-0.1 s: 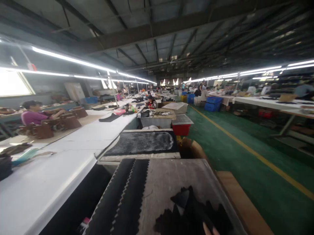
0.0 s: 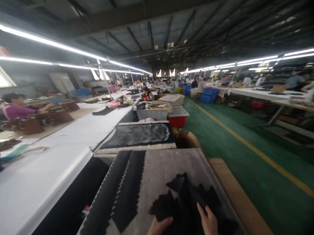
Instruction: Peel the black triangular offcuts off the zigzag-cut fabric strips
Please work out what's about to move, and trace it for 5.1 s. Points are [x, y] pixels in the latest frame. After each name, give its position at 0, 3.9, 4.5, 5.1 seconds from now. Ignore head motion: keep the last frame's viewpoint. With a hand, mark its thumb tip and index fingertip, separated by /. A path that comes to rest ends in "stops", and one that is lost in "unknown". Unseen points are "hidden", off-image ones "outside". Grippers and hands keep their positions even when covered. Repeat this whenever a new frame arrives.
bunch of black fabric pieces: [164, 208] hidden outside outside
right hand: [196, 199]/[196, 203] [122, 220]/[128, 221] [120, 218]/[125, 220] [122, 217]/[126, 220]

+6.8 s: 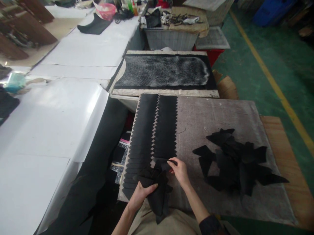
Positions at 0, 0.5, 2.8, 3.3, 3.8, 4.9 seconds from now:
right hand: [168, 160]/[169, 160] [168, 160]/[168, 160] [281, 67]/[300, 35] [211, 125]/[209, 109] [176, 176]/[178, 172] [167, 180]/[169, 181]

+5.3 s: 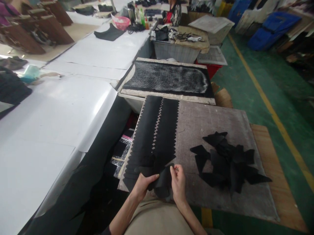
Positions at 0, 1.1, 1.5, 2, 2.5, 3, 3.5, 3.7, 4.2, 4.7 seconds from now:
bunch of black fabric pieces: [150, 172] [135, 174] [136, 174] [138, 176] [143, 172] [146, 168] [150, 165] stops
black triangular fabric piece: [164, 180] [162, 166] [161, 162] [160, 161] [162, 161] [163, 161] [165, 161] [165, 161] hidden hidden
left hand: [160, 174]/[156, 166] [142, 177]/[137, 168] [143, 178]/[138, 169] [144, 180]/[140, 172] [149, 176]/[145, 167] [151, 172]/[148, 165] [153, 168]/[150, 160] [154, 168]/[150, 161] [155, 167]/[150, 159] [154, 167]/[149, 159]
right hand: [172, 167]/[172, 169] [170, 165]/[172, 166] [167, 161]/[169, 161] [167, 159]/[168, 159] [168, 159]/[169, 160] [169, 158]/[170, 160] [169, 159]/[170, 160] [172, 160]/[173, 160] [175, 159]/[174, 162] [175, 160]/[176, 160]

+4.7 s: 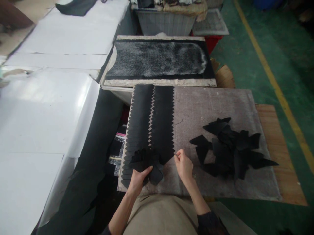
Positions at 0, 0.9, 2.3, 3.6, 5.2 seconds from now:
bunch of black fabric pieces: [146, 164] [128, 173] hidden [153, 174] [146, 174]
left hand: [151, 166]/[145, 157] [136, 174]/[130, 167] unknown
right hand: [174, 155]/[175, 156] [161, 166]/[162, 164] [166, 161]/[166, 163] [172, 159]/[173, 165] [161, 179]/[158, 176]

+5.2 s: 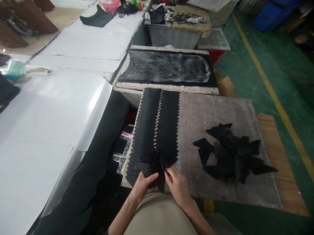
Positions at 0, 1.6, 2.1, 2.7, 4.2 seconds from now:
bunch of black fabric pieces: [153, 168] hidden [155, 188] [156, 186] [155, 179]
black triangular fabric piece: hidden [170, 173] [164, 169] [164, 165] hidden
right hand: [167, 173]/[164, 171] [173, 171]/[171, 172] [171, 166]/[170, 166] [171, 163]/[170, 163] [174, 163]/[175, 165]

